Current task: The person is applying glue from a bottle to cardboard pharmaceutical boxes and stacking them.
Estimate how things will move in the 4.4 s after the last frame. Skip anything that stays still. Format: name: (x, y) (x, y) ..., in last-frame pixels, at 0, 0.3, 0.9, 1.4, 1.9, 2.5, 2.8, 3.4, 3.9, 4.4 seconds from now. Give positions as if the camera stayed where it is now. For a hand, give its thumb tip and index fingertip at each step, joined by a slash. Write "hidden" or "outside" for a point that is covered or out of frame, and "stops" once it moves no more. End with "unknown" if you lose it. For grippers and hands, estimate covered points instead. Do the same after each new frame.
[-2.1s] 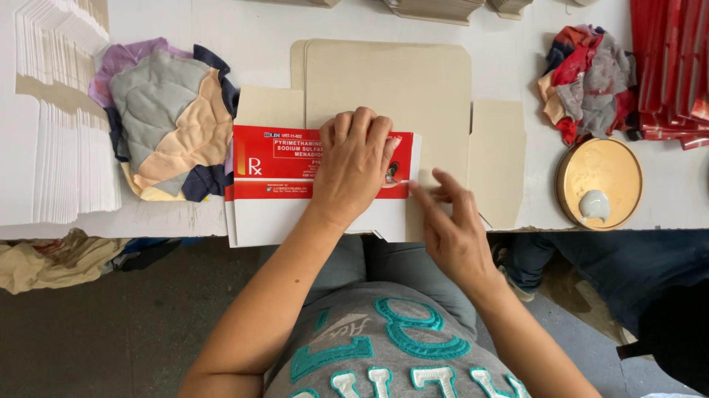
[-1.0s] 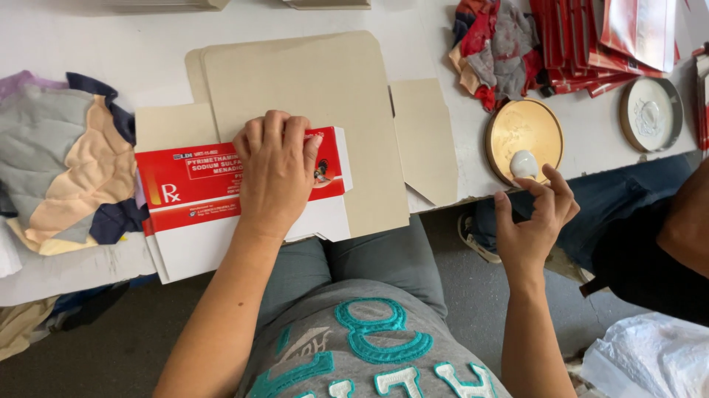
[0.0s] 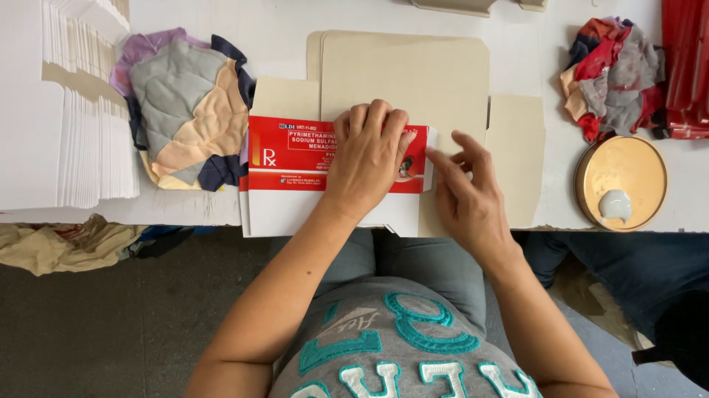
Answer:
round grey, peach and purple cloth pad: (183, 111) (183, 111) (183, 111) (183, 111) (183, 111) (183, 111) (183, 111) (365, 157) (364, 185) (181, 82)
left hand: (414, 133)/(402, 121) (413, 133)/(400, 121) (406, 131)/(397, 123) (406, 137)/(396, 130) (418, 148)/(397, 123) (419, 151)/(396, 122) (347, 116)/(332, 81) (414, 163)/(419, 124) (405, 197)/(418, 181) (295, 136)/(300, 84)
right hand: (446, 176)/(432, 150) (445, 215)/(429, 191) (511, 190)/(544, 157) (446, 165)/(467, 119) (400, 204)/(453, 114) (397, 207)/(445, 114) (441, 165)/(459, 111) (436, 171)/(458, 117) (440, 170)/(456, 117) (398, 196)/(454, 106)

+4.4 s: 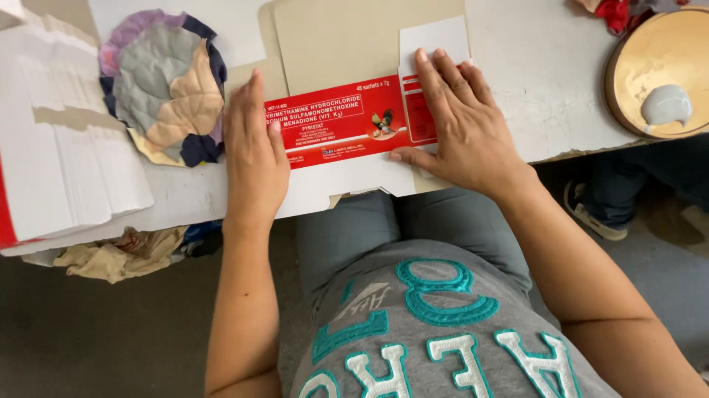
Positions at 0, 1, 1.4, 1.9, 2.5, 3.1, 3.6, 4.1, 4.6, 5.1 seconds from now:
red and white medicine carton: (346, 94) (344, 103) (345, 103) (344, 97) (324, 112) hidden hidden hidden hidden hidden
red and white medicine carton: hidden hidden hidden hidden (292, 13) (343, 97) (343, 98) (365, 101) (357, 101) (359, 100)
left hand: (276, 123)/(264, 70) (350, 142)/(305, 85) (359, 153)/(306, 83) (360, 155)/(308, 79) (225, 143)/(197, 81) (265, 130)/(258, 92) (297, 129)/(264, 90) (395, 103)/(382, 80) (391, 102)/(373, 80) (396, 101)/(380, 77)
right hand: (389, 164)/(427, 55) (393, 173)/(426, 60) (392, 175)/(426, 62) (395, 167)/(410, 54) (407, 48)/(385, 24) (401, 158)/(403, 92) (394, 175)/(406, 93) (552, 146)/(612, 108) (606, 165)/(647, 133) (458, 141)/(456, 106)

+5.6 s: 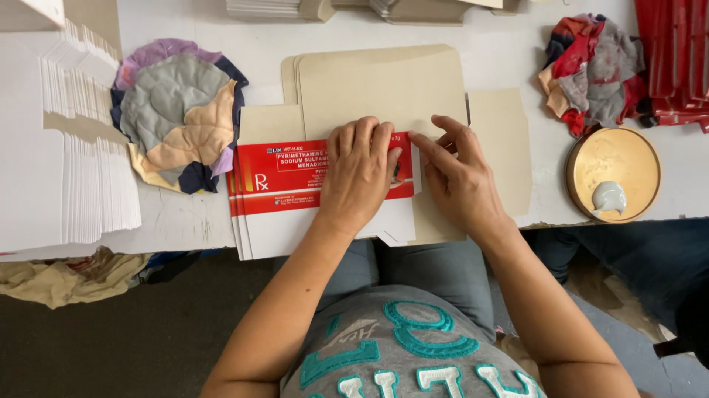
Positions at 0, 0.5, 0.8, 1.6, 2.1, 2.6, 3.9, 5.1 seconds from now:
left hand: (398, 152)/(388, 128) (398, 151)/(386, 130) (396, 150)/(385, 128) (401, 159)/(388, 136) (412, 179)/(404, 130) (427, 194)/(407, 125) (305, 158)/(284, 121) (392, 149)/(381, 134)
right hand: (431, 159)/(414, 134) (438, 214)/(419, 196) (491, 187)/(503, 160) (409, 189)/(429, 129) (398, 206)/(428, 97) unknown

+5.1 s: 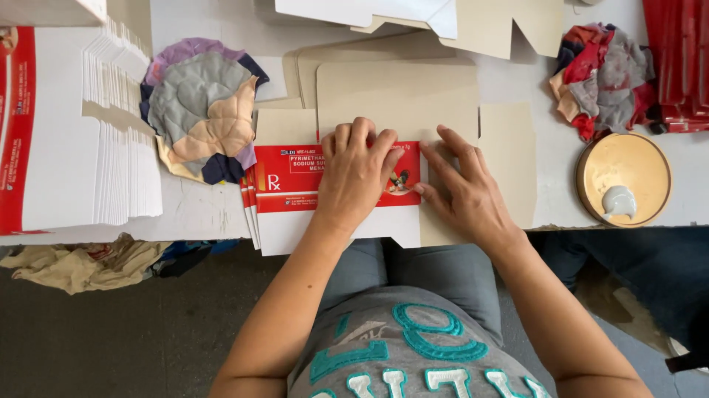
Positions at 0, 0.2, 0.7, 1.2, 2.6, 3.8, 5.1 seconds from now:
right hand: (417, 187)/(424, 146) (415, 189)/(424, 145) (419, 246)/(425, 201) (417, 247)/(429, 201) (451, 245)/(446, 213) (427, 188)/(433, 151) (508, 162)/(532, 136)

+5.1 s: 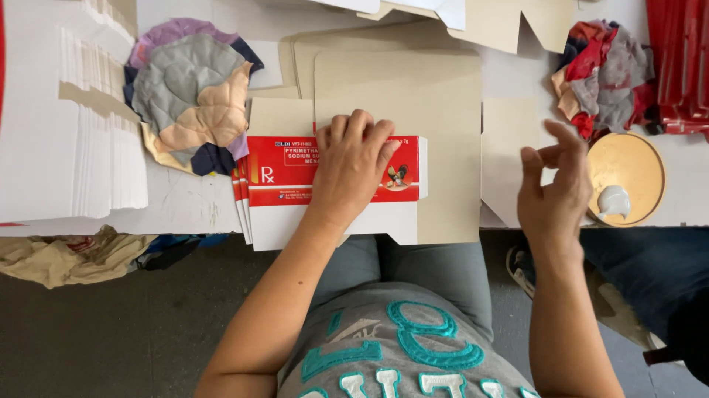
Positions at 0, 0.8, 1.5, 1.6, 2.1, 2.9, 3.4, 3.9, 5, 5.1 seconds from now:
red and white medicine carton: (443, 9) (443, 9) (443, 9) (443, 9) (443, 9) (373, 124) (381, 141) (379, 136) (381, 146) (390, 147)
left hand: (397, 143)/(388, 132) (400, 150)/(383, 132) (407, 159)/(388, 130) (408, 162)/(405, 126) (423, 215)/(420, 176) (410, 177)/(401, 112) (235, 104)/(241, 78) (313, 156)/(299, 114) (321, 168)/(290, 127) (316, 174)/(279, 136)
right hand: (512, 154)/(539, 128) (422, 169)/(439, 119) (403, 198)/(433, 120) (426, 171)/(442, 117) (435, 161)/(453, 112) (450, 207)/(445, 145) (414, 197)/(446, 133) (407, 224)/(442, 140) (406, 231)/(448, 150) (410, 231)/(457, 152)

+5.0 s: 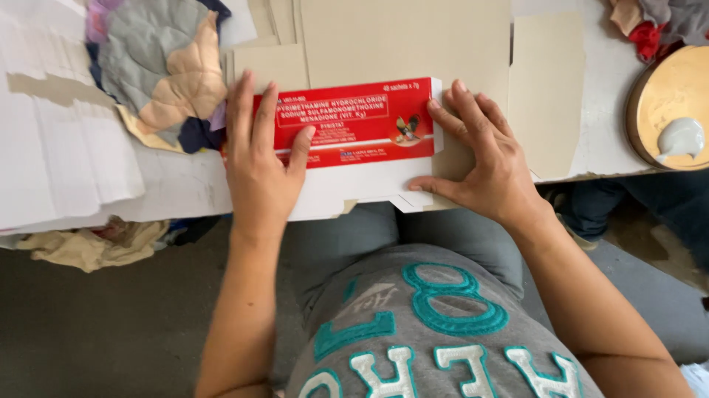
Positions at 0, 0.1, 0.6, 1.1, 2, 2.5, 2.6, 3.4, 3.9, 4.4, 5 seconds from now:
left hand: (311, 130)/(271, 87) (307, 138)/(259, 99) (295, 149)/(242, 108) (293, 148)/(255, 122) (292, 143)/(258, 109) (301, 144)/(247, 98) (305, 144)/(247, 97) (414, 97)/(402, 88) (417, 95)/(402, 83) (425, 96)/(409, 77) (418, 97)/(412, 76)
right hand: (413, 191)/(454, 94) (418, 191)/(465, 94) (419, 190)/(459, 99) (419, 190)/(461, 96) (418, 190)/(468, 88) (415, 191)/(466, 86) (414, 190)/(466, 84) (558, 165)/(622, 131) (614, 180)/(665, 150) (590, 162)/(625, 152) (458, 114)/(441, 85)

